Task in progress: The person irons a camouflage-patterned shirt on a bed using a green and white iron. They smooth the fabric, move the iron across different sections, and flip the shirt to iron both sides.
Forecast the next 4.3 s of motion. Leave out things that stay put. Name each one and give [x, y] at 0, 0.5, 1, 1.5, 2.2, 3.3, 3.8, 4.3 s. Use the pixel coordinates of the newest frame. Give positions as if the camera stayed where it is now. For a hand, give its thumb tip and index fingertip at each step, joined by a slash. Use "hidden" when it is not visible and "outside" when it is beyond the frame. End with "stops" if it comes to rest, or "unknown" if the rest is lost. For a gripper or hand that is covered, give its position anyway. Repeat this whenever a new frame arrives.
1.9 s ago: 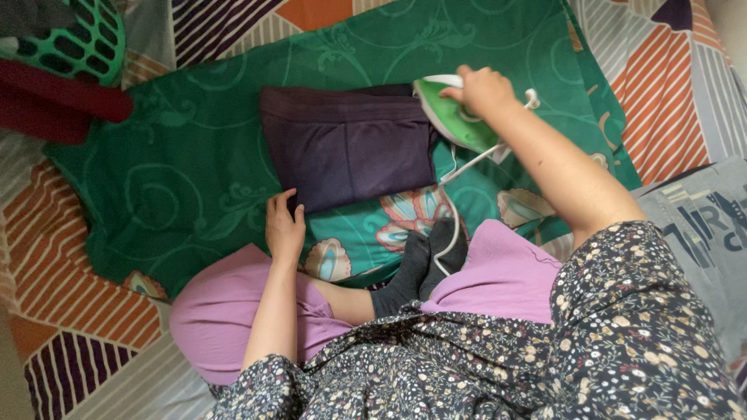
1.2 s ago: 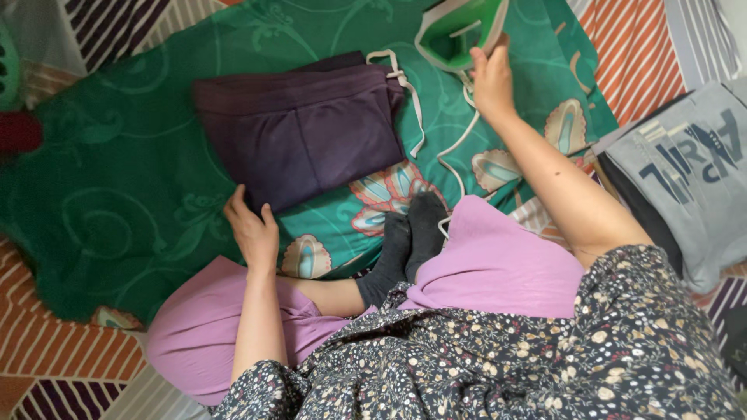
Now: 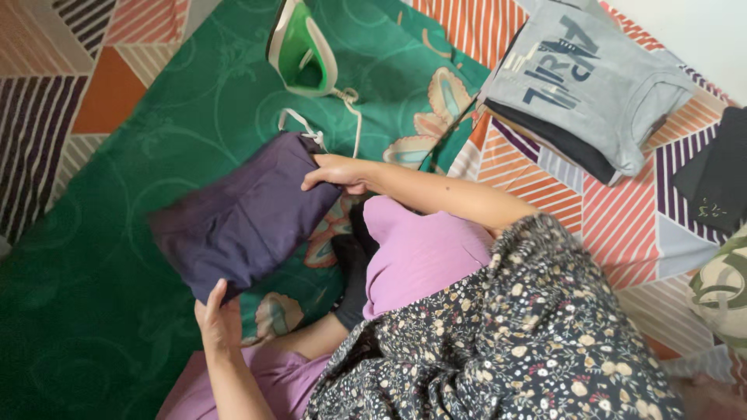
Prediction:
folded dark purple pants: [247, 218] [356, 141] [617, 61] [578, 90] [436, 148] stops
left hand: [219, 283]/[208, 263] [289, 211]/[282, 182] [465, 83]/[469, 66] [426, 170]/[425, 155] [397, 221]/[405, 201] [300, 259]/[288, 238] [66, 334]/outside outside
right hand: [303, 186]/[297, 177] [452, 110]/[432, 102] [682, 112]/[672, 89] [601, 155]/[625, 156] [538, 149]/[575, 133] [308, 174]/[297, 164] [197, 199]/[185, 200] outside

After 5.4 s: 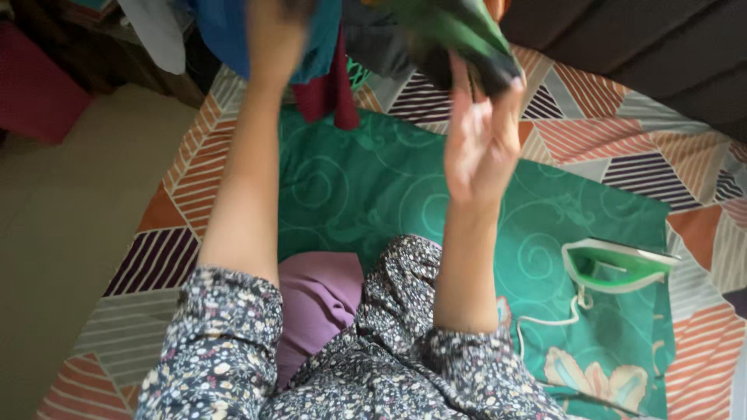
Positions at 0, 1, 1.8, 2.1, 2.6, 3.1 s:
camouflage shirt: [455, 37] [420, 275] [381, 282] [376, 275] [394, 283] [395, 292]
left hand: outside [384, 156]/[397, 143] [275, 290]/[269, 269] [391, 346]/[388, 315] [368, 334]/[375, 326] [346, 322]/[338, 312]
right hand: [520, 97]/[509, 59] [488, 303]/[485, 290] [508, 301]/[513, 295] [477, 311]/[477, 301] [495, 336]/[489, 314] [487, 327]/[492, 315]

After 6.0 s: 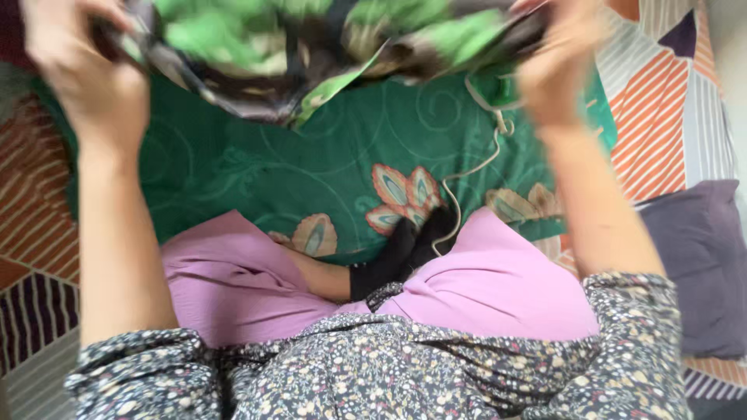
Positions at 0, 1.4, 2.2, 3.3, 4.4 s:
camouflage shirt: [327, 47] [314, 106] [323, 107] [349, 79] [327, 107]
left hand: [143, 63]/[138, 51] [139, 162]/[140, 159] [350, 189]/[343, 189] [288, 111]/[286, 116] [349, 198]/[340, 208]
right hand: [519, 33]/[521, 12] [466, 148]/[471, 140] [484, 141]/[490, 139] [519, 97]/[523, 97] [489, 163]/[500, 159]

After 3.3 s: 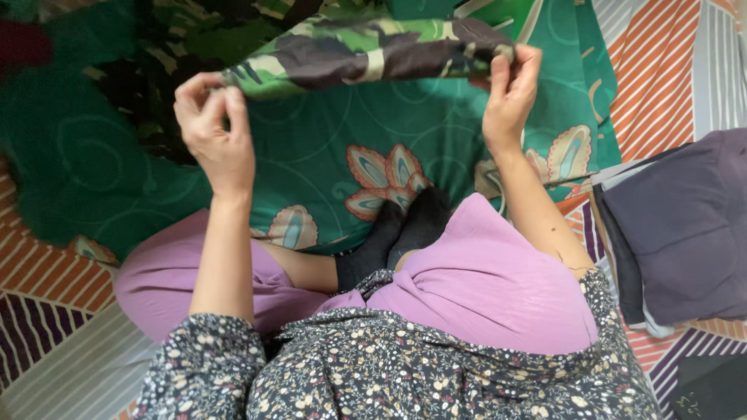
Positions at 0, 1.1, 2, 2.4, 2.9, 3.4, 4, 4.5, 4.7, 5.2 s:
camouflage shirt: [303, 58] [293, 91] [290, 98] [283, 100] [282, 99] [279, 99] [282, 100] [279, 99] [280, 96] [273, 92]
left hand: [239, 101]/[239, 107] [327, 187]/[319, 198] [176, 137]/[166, 137] [161, 174]/[133, 172] [322, 180]/[312, 181] [312, 192]/[302, 182] [226, 166]/[237, 172] [310, 173]/[306, 174] [316, 177]/[313, 181] [313, 173]/[312, 173]
right hand: [497, 62]/[501, 61] [474, 135]/[485, 130] [471, 126]/[481, 121] [465, 132]/[475, 130] [471, 124]/[474, 124] [447, 146]/[460, 137] [447, 140]/[461, 137] [443, 117]/[452, 96] [422, 122]/[423, 85] [481, 75]/[520, 54]

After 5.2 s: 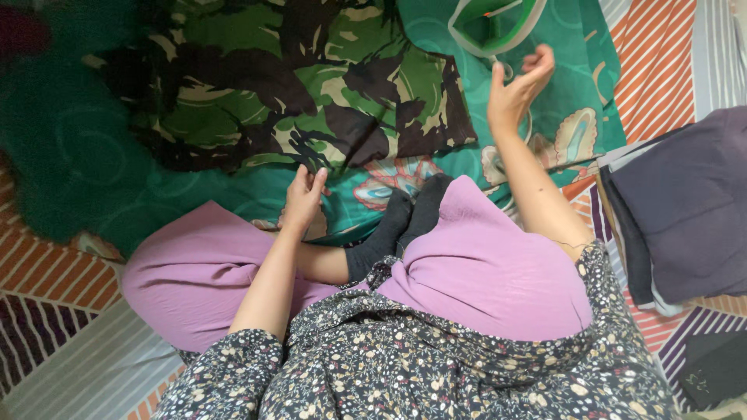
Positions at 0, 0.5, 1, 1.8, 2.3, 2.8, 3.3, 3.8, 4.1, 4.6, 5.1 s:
green and white iron: [494, 23] [434, 44] [408, 80] [450, 103] [421, 106] [362, 162] [346, 140] [345, 78] [263, 141] [192, 136] [271, 163]
left hand: [324, 171]/[322, 171] [316, 178]/[311, 175] [309, 174]/[295, 158] [311, 172]/[287, 158] [298, 170]/[270, 160] [228, 161]/[218, 157] [164, 149]/[161, 162] [115, 154]/[115, 153] [100, 154]/[110, 152] [126, 154]/[113, 158] [127, 160]/[121, 152]
right hand: [495, 71]/[536, 49] [433, 46]/[452, 20] [393, 69]/[414, 51] [438, 95]/[455, 79] [417, 112]/[436, 94] [357, 177]/[362, 154] [338, 137]/[353, 116] [330, 59]/[353, 41] [256, 146]/[266, 121] [180, 148]/[177, 120] [270, 184]/[269, 160]

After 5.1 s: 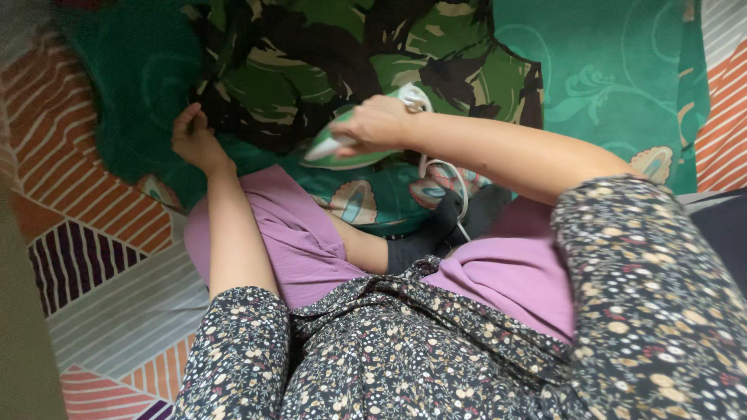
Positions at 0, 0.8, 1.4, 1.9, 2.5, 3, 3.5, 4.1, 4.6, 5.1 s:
green and white iron: [354, 138] [432, 147] [504, 137] [483, 141] [430, 138] [484, 120] [540, 114] [491, 105] [431, 149] [557, 107]
left hand: [201, 115]/[198, 105] [222, 116]/[215, 105] [377, 175]/[376, 163] [375, 167]/[381, 154] [379, 158]/[373, 157] [390, 181]/[383, 162] [380, 167]/[379, 165] [381, 173]/[380, 168] [367, 136]/[362, 136] [396, 173]/[400, 162]
right hand: [342, 159]/[343, 135] [420, 170]/[428, 149] [495, 163]/[507, 141] [474, 163]/[489, 143] [417, 155]/[429, 133] [474, 126]/[492, 109] [533, 114]/[557, 101] [483, 108]/[505, 91] [419, 166]/[431, 143] [551, 93]/[578, 87]

